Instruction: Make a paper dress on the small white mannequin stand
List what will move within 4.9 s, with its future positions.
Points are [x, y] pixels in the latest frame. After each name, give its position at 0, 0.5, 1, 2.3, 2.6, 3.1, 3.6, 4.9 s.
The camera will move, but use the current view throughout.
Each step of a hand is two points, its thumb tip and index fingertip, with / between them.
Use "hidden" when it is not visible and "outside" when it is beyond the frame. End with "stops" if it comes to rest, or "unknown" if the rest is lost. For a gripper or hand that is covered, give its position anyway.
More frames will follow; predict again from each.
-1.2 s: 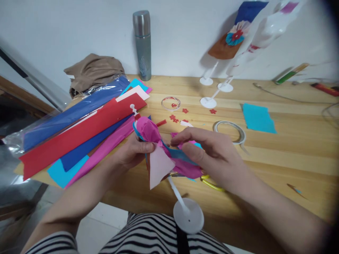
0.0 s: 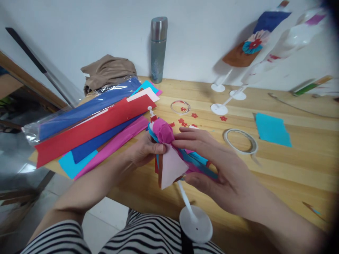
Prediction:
left hand: [169, 147]/[171, 143] [170, 146]/[170, 144] [169, 144]/[172, 145] [171, 144]/[170, 144] [174, 144]/[170, 144] [176, 144]/[171, 146] [174, 142]/[166, 141] [172, 142]/[165, 140]
right hand: [179, 171]/[172, 147] [176, 169]/[172, 148] [177, 169]/[165, 151] [183, 171]/[173, 156] [178, 142]/[177, 146] [174, 138]/[184, 147] [180, 149]/[194, 158] [182, 152]/[186, 161]

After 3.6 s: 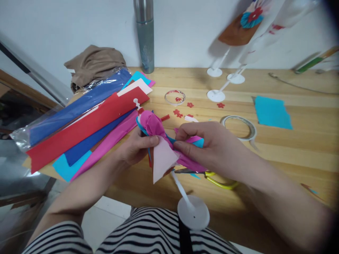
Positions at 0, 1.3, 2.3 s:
right hand: [171, 143]/[187, 153] [175, 146]/[179, 156] [178, 146]/[182, 160]

